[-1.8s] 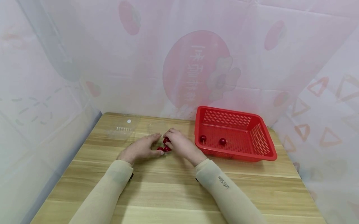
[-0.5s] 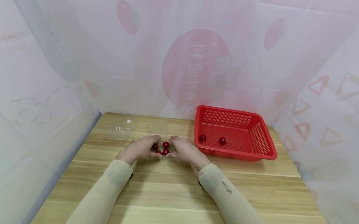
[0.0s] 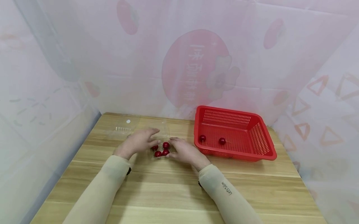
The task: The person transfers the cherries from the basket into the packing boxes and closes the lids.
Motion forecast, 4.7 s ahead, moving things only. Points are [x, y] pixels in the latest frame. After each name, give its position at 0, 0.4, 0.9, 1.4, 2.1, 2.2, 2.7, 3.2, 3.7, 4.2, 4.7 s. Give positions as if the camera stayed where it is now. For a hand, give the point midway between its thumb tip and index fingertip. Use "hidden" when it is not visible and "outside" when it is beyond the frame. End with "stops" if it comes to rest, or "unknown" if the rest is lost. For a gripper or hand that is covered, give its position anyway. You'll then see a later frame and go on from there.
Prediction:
clear plastic clamshell box: [159, 142] [159, 141] [159, 141] [159, 140] [159, 141] [159, 142] [160, 145] [161, 147] stops
left hand: [155, 136] [153, 125] [150, 119] [150, 117] [150, 121] [150, 122] [154, 132] [157, 144] [156, 151] stops

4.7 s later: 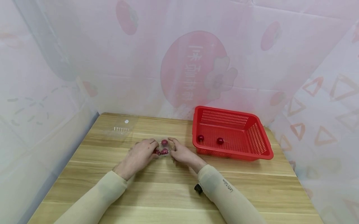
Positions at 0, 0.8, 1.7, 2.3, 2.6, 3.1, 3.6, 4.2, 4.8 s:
clear plastic clamshell box: [161, 147] [163, 144] [164, 143] [162, 140] [159, 135] [153, 127] [149, 123] [148, 120] [147, 120]
dark red cherry: hidden [157, 140] [160, 138] [157, 137] [154, 132] [149, 124] [145, 120] [144, 116] [144, 116]
left hand: [153, 151] [148, 141] [149, 140] [161, 147] [157, 143] [151, 133] [147, 128] [145, 125] [137, 127]
right hand: [165, 145] [168, 142] [168, 141] [167, 144] [167, 144] [165, 143] [181, 130] [188, 131] [187, 131]

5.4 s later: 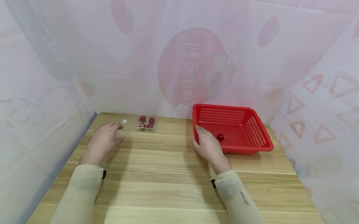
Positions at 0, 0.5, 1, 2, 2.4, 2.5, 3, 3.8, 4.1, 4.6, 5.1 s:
clear plastic clamshell box with white sticker: [119, 128] [119, 129] [119, 128] [154, 128] [165, 134] [166, 135] [168, 140] [168, 142] [169, 143] stops
left hand: [119, 133] [114, 137] [118, 137] [151, 143] [163, 148] [165, 149] [172, 147] [163, 145] [163, 147] [163, 150] [163, 150]

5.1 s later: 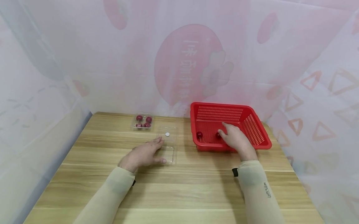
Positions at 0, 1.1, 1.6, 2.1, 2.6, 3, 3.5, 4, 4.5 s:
dark red cherry: [218, 135] [219, 135] [218, 134] [215, 132] [211, 129] [206, 130] [201, 131] [194, 133] [184, 137]
right hand: [215, 126] [212, 134] [211, 137] [207, 133] [203, 131] [198, 131] [193, 132] [186, 133] [177, 138]

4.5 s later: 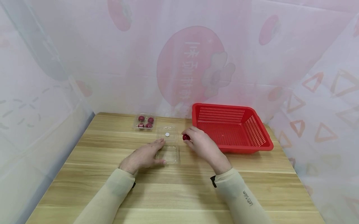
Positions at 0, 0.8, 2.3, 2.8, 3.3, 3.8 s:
dark red cherry: [186, 138] [173, 147] [166, 155] stops
right hand: [179, 138] [166, 147] [158, 157] [159, 150] [175, 138] [193, 135]

